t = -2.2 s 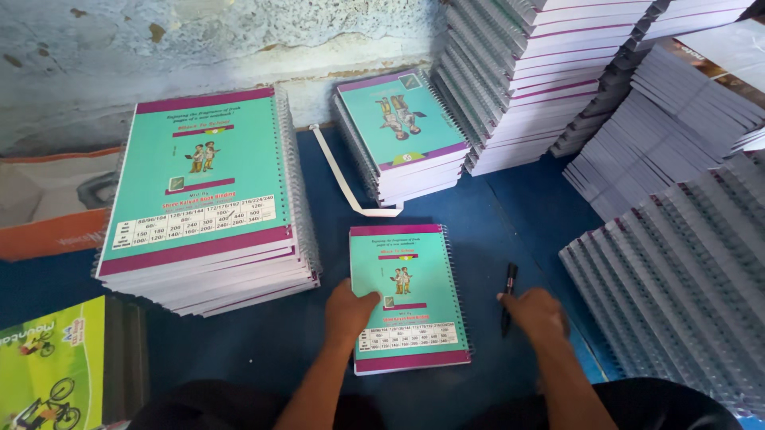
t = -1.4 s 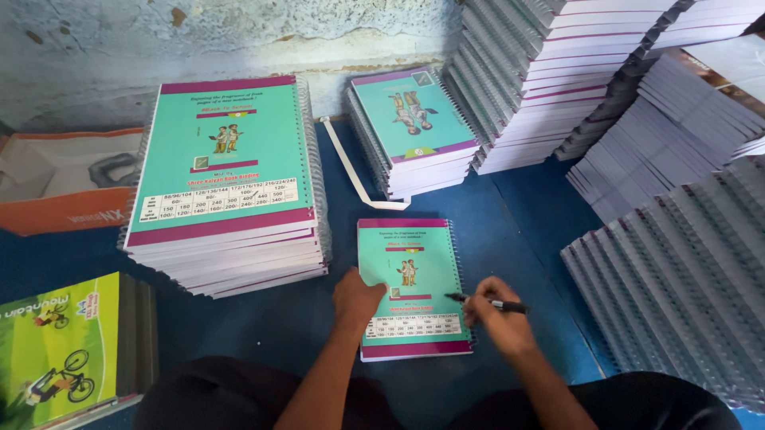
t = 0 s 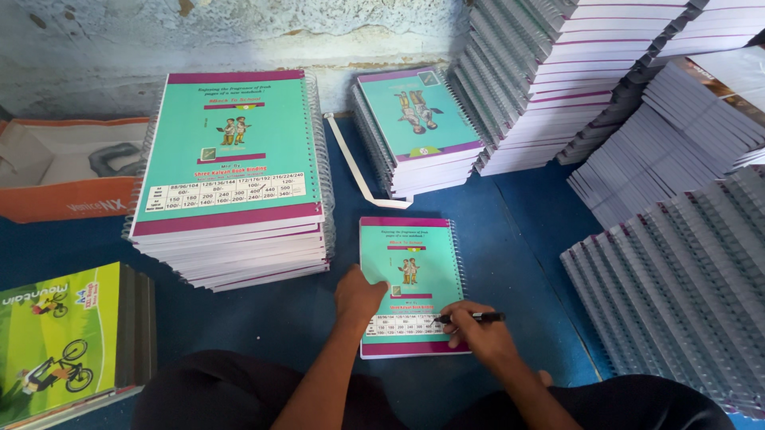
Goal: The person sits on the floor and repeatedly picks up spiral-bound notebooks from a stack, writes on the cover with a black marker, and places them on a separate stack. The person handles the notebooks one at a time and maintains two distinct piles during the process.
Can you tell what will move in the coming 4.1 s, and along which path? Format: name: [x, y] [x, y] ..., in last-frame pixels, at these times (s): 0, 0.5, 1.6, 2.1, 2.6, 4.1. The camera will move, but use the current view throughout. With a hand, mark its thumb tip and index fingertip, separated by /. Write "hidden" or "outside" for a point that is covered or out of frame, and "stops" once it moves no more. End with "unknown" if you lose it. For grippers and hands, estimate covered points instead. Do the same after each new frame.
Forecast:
black marker: [470, 318] [520, 281] [507, 300] [501, 313] stops
teal spiral notebook with purple bands: [412, 285] [412, 285] [420, 278] [434, 254] [451, 260] [508, 235]
left hand: [385, 284]/[366, 275] [385, 284]/[366, 275] [396, 264]/[388, 256] [441, 236]/[436, 209] [440, 256]/[464, 241] [433, 243]/[395, 218]
right hand: [457, 311]/[444, 317] [491, 279]/[489, 292] [497, 285]/[514, 302] [521, 258]/[522, 274] [517, 255]/[535, 237] [546, 271]/[547, 244]

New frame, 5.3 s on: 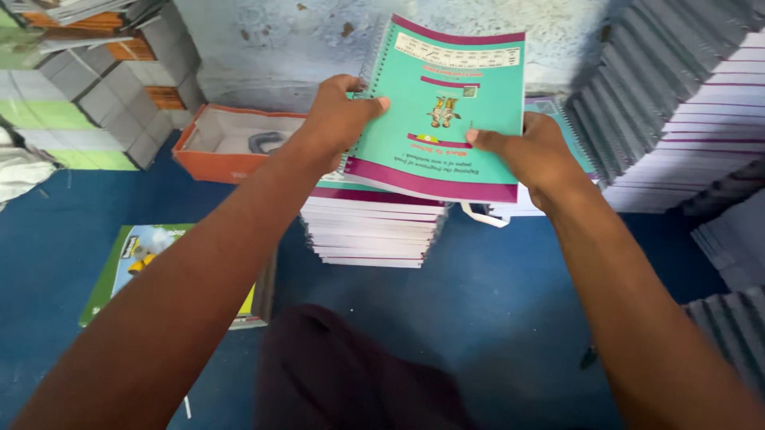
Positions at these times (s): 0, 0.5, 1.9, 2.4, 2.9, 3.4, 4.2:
teal spiral notebook with purple bands: [440, 110] [379, 127] [368, 131] [372, 131] [377, 128] stops
left hand: [385, 103]/[371, 90] [330, 122]/[317, 111] [319, 133]/[315, 132] [328, 130]/[312, 100] [493, 173]/[485, 163] [499, 265]/[489, 260] [489, 270]/[484, 264]
right hand: [472, 136]/[477, 127] [411, 152]/[424, 145] [399, 151]/[416, 136] [417, 141]/[452, 129] [501, 204]/[519, 183] [554, 283]/[550, 291] [566, 249]/[567, 256]

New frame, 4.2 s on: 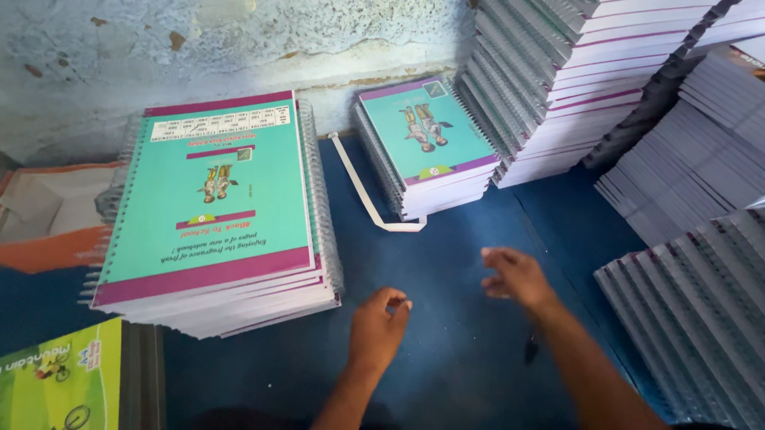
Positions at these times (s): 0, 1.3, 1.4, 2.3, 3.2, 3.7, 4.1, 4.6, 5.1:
teal spiral notebook with purple bands: [424, 129] [428, 131] [430, 131] [450, 150] [473, 189] [518, 250] [500, 296] [486, 301] [478, 279]
left hand: [408, 304]/[403, 297] [407, 299]/[405, 297] [407, 301]/[404, 298] [407, 303]/[406, 299] [416, 312]/[407, 289] [461, 314]/[458, 273] [478, 343]/[480, 315] [468, 329]/[460, 311] [447, 301]/[432, 286]
right hand: [485, 254]/[489, 256] [490, 158]/[492, 159] [487, 161]/[492, 159] [472, 185]/[467, 192] [492, 227]/[484, 228] [575, 289]/[558, 289] [573, 314]/[563, 323] [596, 258]/[546, 303] [519, 312]/[521, 274]

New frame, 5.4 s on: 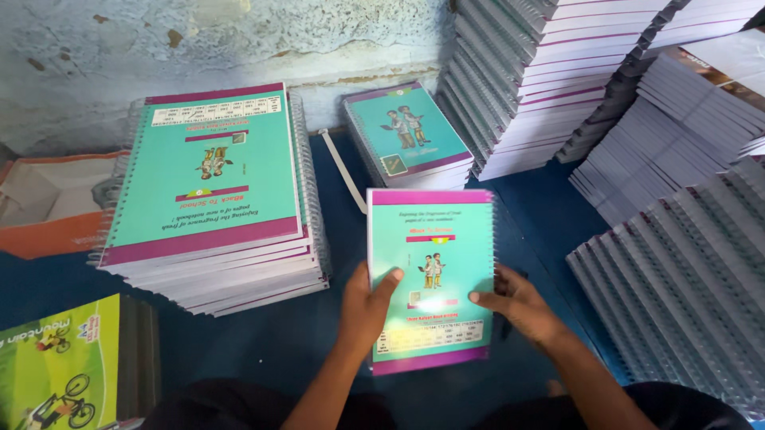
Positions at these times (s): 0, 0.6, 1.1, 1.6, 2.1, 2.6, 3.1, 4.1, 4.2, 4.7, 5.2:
black marker: [508, 320] [508, 320] [508, 320] [511, 305] [511, 275] [482, 315] [471, 323] [471, 321] [473, 320] [523, 282] [503, 296]
teal spiral notebook with purple bands: [432, 278] [419, 297] stops
left hand: [399, 271]/[398, 264] [386, 280]/[391, 283] [385, 283]/[378, 284] [388, 295]/[370, 288] [388, 299]/[371, 285] [389, 300]/[372, 287] [388, 299]/[370, 288] [387, 300]/[369, 288] [387, 299]/[370, 287] [387, 300]/[370, 287] [382, 290]/[369, 281]
right hand: [472, 298]/[478, 271] [459, 305]/[476, 277] [488, 299]/[500, 295] [497, 306]/[513, 327] [500, 288]/[503, 297] [462, 315]/[448, 316] [450, 331]/[441, 326] [450, 329]/[442, 326] [451, 328]/[443, 325] [494, 291]/[493, 304] [492, 314]/[507, 324]

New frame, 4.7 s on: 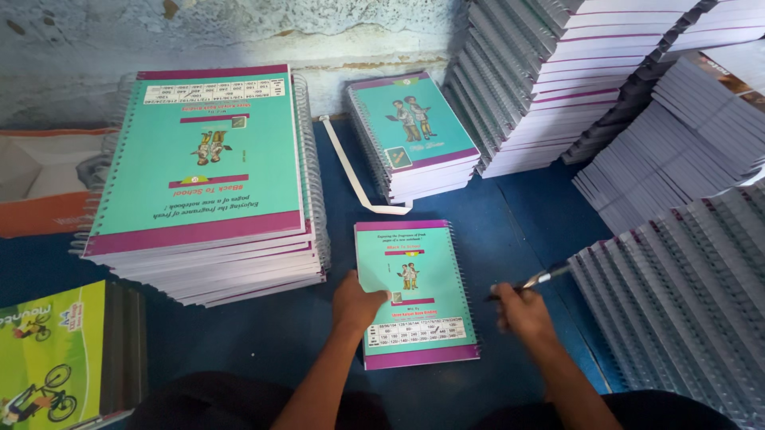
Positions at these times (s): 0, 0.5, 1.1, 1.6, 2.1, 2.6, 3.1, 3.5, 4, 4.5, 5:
black marker: [528, 283] [506, 295] [498, 295] stops
teal spiral notebook with purple bands: [414, 291] [414, 293] [415, 292] [412, 292] [415, 292] [414, 285] [433, 281] [460, 240] [361, 144] [221, 113] [190, 134]
left hand: [388, 294]/[371, 280] [384, 284]/[370, 274] [378, 281]/[379, 281] [384, 299]/[378, 294] [387, 296]/[373, 288] [391, 305]/[378, 272] [406, 306]/[392, 261] [420, 269]/[398, 219] [304, 171]/[296, 134] [156, 139]/[164, 118] [131, 163]/[141, 146]
right hand: [496, 290]/[494, 303] [493, 313]/[507, 323] [463, 309]/[479, 296] [457, 310]/[477, 293] [452, 318]/[476, 301] [448, 316]/[471, 299] [475, 304]/[471, 297] [517, 272]/[507, 254] [436, 166]/[433, 153] [298, 126]/[307, 123] [263, 144]/[279, 143]

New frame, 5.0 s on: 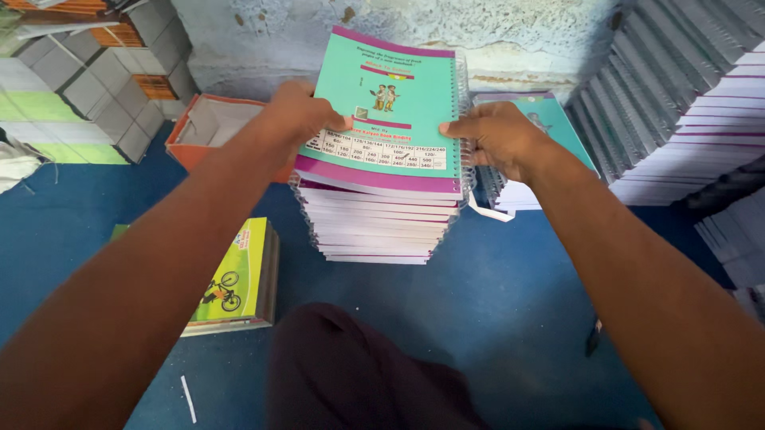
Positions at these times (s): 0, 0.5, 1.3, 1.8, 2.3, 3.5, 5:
teal spiral notebook with purple bands: [544, 131] [544, 131] [544, 131] [544, 131] [544, 131] [556, 128] [554, 167]
left hand: [347, 124]/[349, 113] [348, 130]/[331, 127] [353, 134]/[320, 103] [470, 115]/[456, 84] [568, 160]/[557, 150] [510, 165]/[499, 176] [525, 209]/[515, 199]
right hand: [444, 126]/[449, 129] [441, 132]/[451, 138] [455, 124]/[459, 141] [560, 195]/[541, 215] [584, 270]/[567, 282] [557, 273]/[554, 280] [557, 271]/[546, 290]

